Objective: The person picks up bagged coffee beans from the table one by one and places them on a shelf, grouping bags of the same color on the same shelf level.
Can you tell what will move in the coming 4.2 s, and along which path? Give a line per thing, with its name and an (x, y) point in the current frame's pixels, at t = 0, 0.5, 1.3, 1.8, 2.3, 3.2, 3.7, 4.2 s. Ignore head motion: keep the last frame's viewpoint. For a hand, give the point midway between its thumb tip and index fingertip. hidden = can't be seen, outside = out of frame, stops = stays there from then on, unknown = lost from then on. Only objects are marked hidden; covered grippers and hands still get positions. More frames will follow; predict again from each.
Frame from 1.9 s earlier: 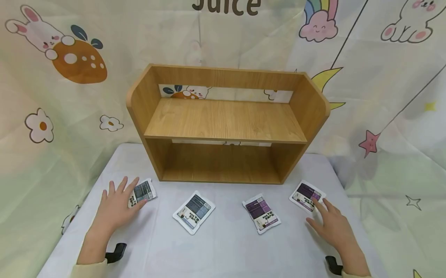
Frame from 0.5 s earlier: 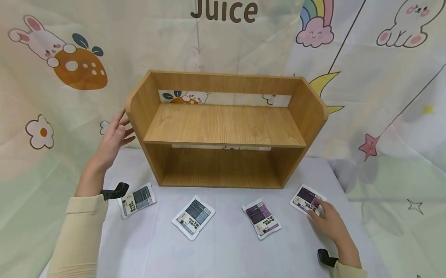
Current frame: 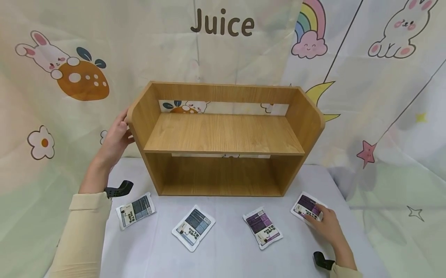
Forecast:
purple and white coffee bag: (309, 208) (309, 208) (306, 207) (301, 200) (295, 180) (238, 135) (211, 116) (188, 108)
left hand: (131, 113) (136, 101) (141, 101) stops
right hand: (314, 212) (316, 209) (311, 203) (306, 196) (297, 178) (239, 132) (211, 112) (188, 103)

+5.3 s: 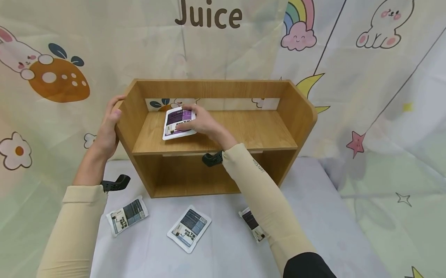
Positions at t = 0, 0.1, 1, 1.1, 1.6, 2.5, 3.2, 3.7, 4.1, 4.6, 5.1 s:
right hand: (179, 117) (180, 118) (182, 121) (182, 121) (185, 122) (205, 125) (245, 167) (259, 195) (266, 210) (260, 215) (258, 218)

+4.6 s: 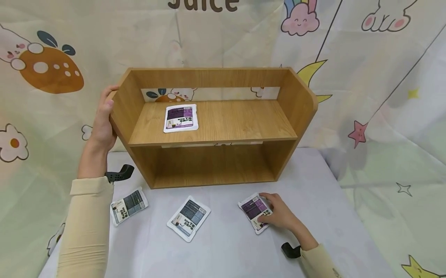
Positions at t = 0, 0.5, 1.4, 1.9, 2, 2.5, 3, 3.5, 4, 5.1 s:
purple and white coffee bag: (256, 213) (257, 215) (256, 207) (261, 182) (262, 176) (264, 142) (261, 120) (252, 113) (252, 114) (249, 115)
right hand: (259, 207) (257, 210) (253, 202) (258, 177) (260, 171) (262, 137) (259, 114) (250, 106) (250, 107) (248, 111)

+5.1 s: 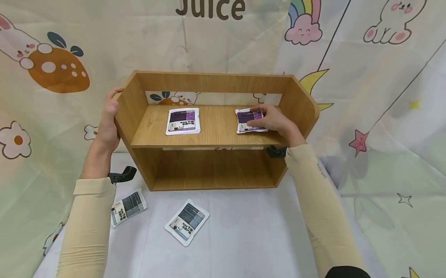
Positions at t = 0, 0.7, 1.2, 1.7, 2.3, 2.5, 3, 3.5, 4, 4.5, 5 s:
right hand: (250, 116) (251, 117) (253, 116) (258, 116) (251, 130) (246, 138) (234, 157) (226, 176) (224, 196) (250, 196) (292, 164)

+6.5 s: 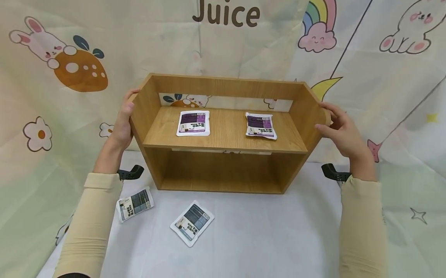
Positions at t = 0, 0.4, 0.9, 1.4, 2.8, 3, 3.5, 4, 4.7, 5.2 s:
blue-gray and white coffee bag: (135, 205) (135, 205) (135, 205) (135, 205) (145, 207) (143, 209) (144, 212) (158, 203) (178, 191) (185, 178)
left hand: (139, 96) (131, 106) (136, 150) (130, 176) (143, 207) (146, 209) (149, 209) (161, 199) (182, 187) (190, 175)

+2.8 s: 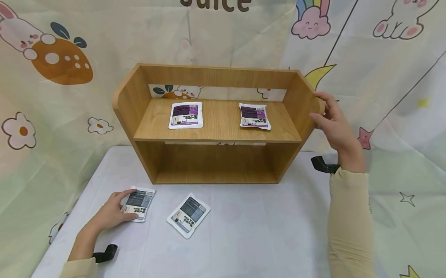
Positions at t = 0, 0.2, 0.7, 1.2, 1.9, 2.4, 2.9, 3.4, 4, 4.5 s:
blue-gray and white coffee bag: (139, 204) (137, 205) (138, 209) (153, 198) (172, 185) (179, 172) (185, 162) (186, 159) (184, 161) (184, 162)
left hand: (137, 203) (140, 205) (143, 205) (156, 194) (177, 181) (184, 169) (190, 159) stops

